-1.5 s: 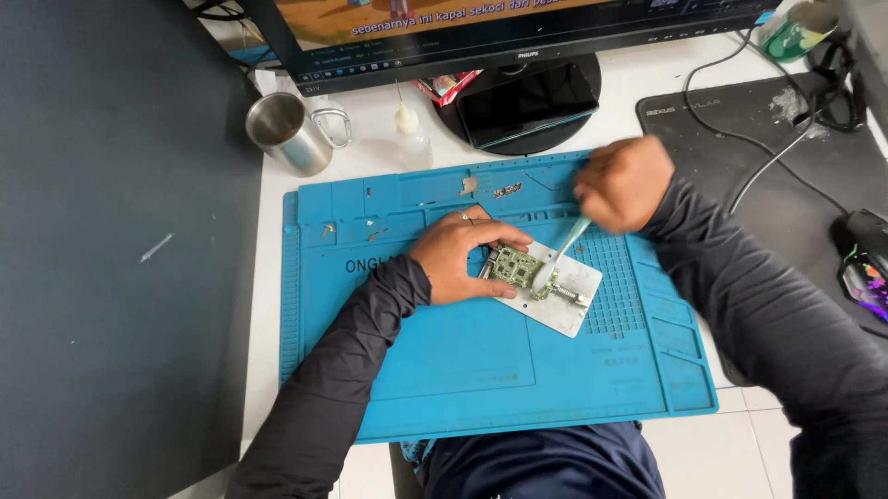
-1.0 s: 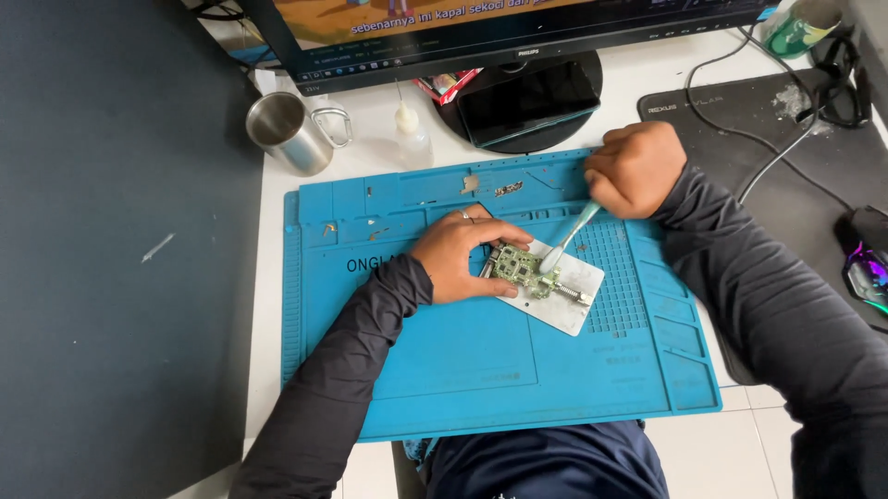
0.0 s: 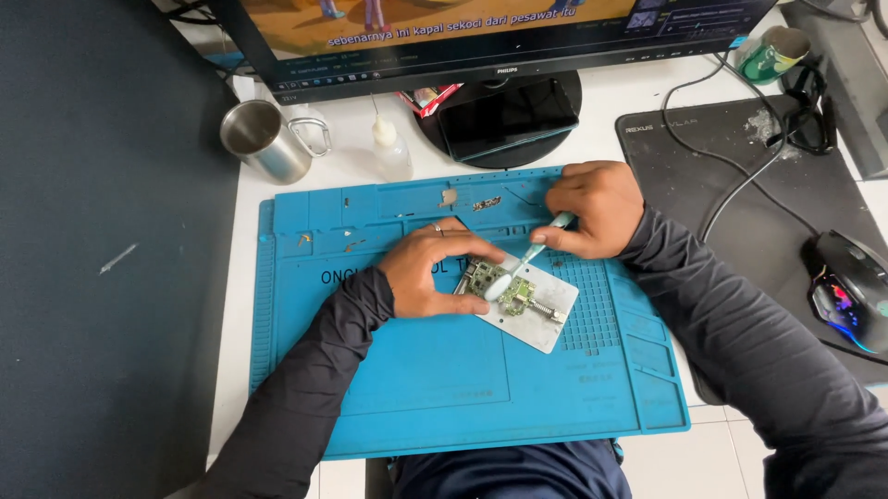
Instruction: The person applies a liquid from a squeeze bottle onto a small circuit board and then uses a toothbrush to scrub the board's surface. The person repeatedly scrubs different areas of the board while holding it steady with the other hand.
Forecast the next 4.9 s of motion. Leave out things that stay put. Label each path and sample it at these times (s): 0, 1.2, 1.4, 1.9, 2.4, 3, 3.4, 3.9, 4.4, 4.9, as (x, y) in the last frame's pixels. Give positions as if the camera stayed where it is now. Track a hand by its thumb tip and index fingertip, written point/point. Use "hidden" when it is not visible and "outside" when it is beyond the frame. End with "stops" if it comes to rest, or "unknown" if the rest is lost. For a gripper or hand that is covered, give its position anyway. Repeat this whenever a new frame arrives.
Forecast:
light green and white toothbrush: (534, 249) (537, 261) (548, 260) (549, 245) (546, 245) (557, 250) (558, 243) (555, 257) (556, 243) (549, 248)
left hand: (492, 309)/(503, 262) (500, 316)/(506, 263) (499, 309)/(504, 266) (509, 328)/(507, 271) (511, 323)/(510, 277) (510, 316)/(509, 276) (503, 317)/(511, 264) (507, 321)/(511, 270) (513, 314)/(513, 274) (512, 313)/(514, 275)
right hand: (530, 232)/(569, 222) (536, 227)/(556, 227) (542, 219)/(562, 227) (539, 204)/(558, 208) (526, 211)/(557, 207) (558, 201)/(567, 210) (565, 199)/(561, 189) (564, 207)/(559, 198) (560, 200)/(559, 192) (552, 203)/(554, 198)

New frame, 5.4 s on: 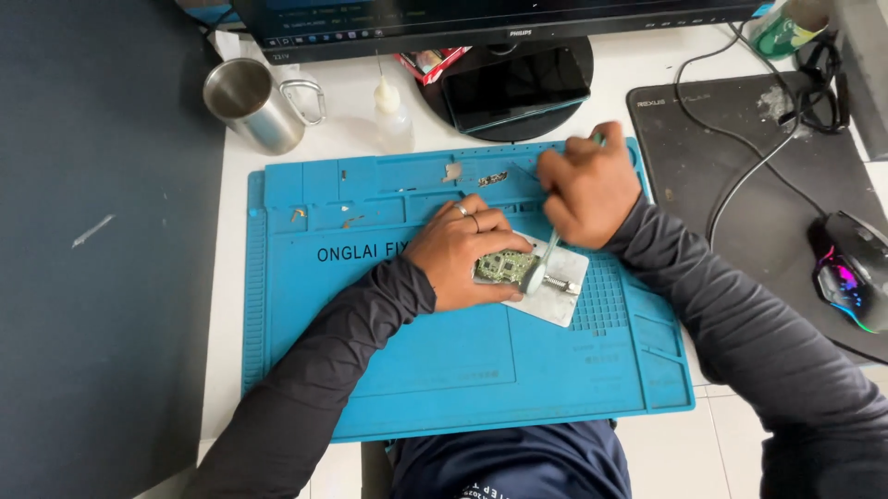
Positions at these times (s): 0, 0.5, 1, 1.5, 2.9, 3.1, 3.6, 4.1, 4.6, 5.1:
light green and white toothbrush: (551, 244) (566, 217) (548, 253) (564, 220) (532, 226) (526, 237) (536, 206) (526, 234) (527, 222) (524, 215)
left hand: (521, 287)/(523, 251) (523, 290)/(525, 253) (521, 293)/(520, 247) (522, 290)/(520, 251) (520, 299)/(523, 207) (519, 296)/(521, 209) (520, 295)/(523, 198) (519, 293)/(521, 196) stops
right hand: (559, 189)/(559, 183) (571, 172)/(571, 165) (554, 194)/(554, 189) (569, 178)/(567, 170) (552, 179)/(555, 169) (549, 188)/(551, 180) (555, 171)/(559, 161) (546, 186)/(550, 179) (544, 180)/(549, 169) (538, 170)/(547, 165)

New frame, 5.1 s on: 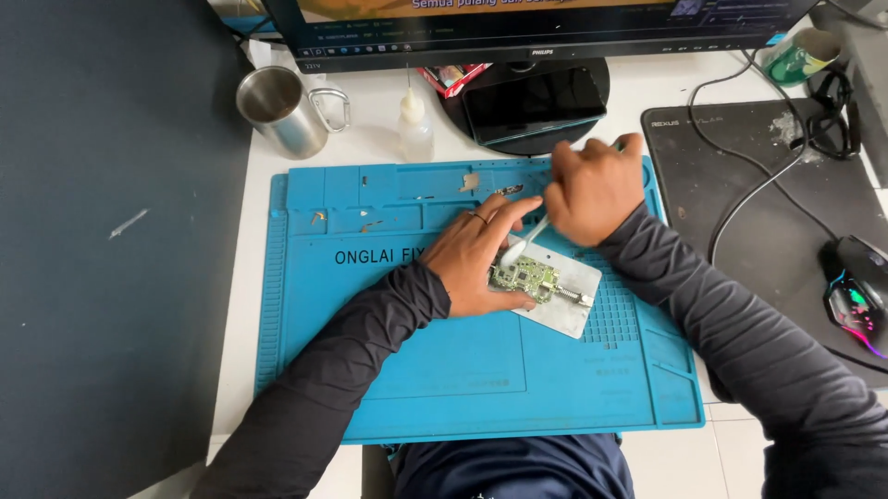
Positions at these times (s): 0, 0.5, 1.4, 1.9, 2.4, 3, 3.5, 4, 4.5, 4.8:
light green and white toothbrush: (538, 227) (530, 252) (537, 247) (540, 229) (532, 255) (538, 237) (541, 232) (538, 248) (545, 222) (542, 231)
left hand: (536, 303)/(540, 203) (535, 309)/(544, 206) (489, 210)/(524, 194) stops
right hand: (554, 185)/(563, 180) (545, 198)/(558, 190) (557, 201)/(562, 194) (565, 189)/(568, 182) (555, 203)/(561, 196) (558, 195)/(563, 188) (564, 193)/(571, 184) (562, 202)/(566, 195) (568, 184)/(574, 176) (565, 189)/(571, 182)

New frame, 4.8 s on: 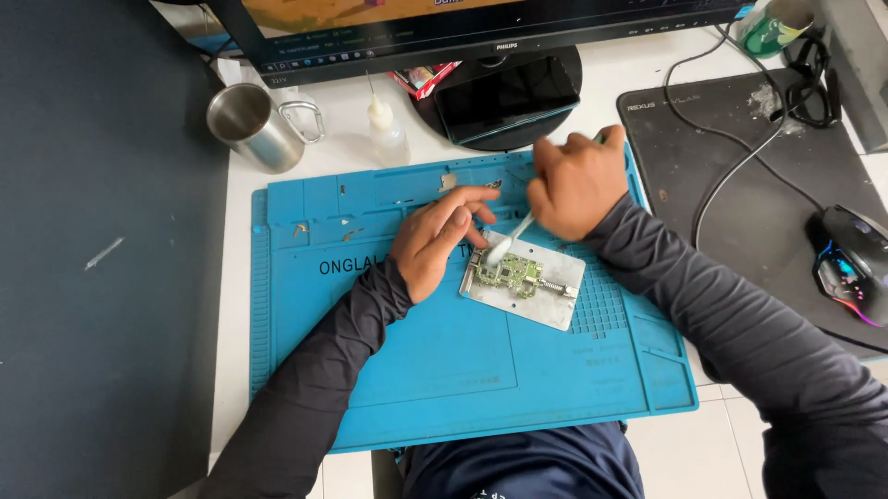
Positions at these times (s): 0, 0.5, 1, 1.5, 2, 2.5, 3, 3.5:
light green and white toothbrush: (523, 225) (517, 238) (524, 216) (512, 251) (524, 216) (517, 245) (522, 223) (514, 227)
right hand: (542, 182)/(548, 174) (537, 190)/(541, 182) (545, 177)/(548, 170) (530, 196)/(534, 187) (540, 178)/(546, 169) (536, 193)/(540, 183) (540, 183)/(542, 175) (534, 176)/(541, 171)

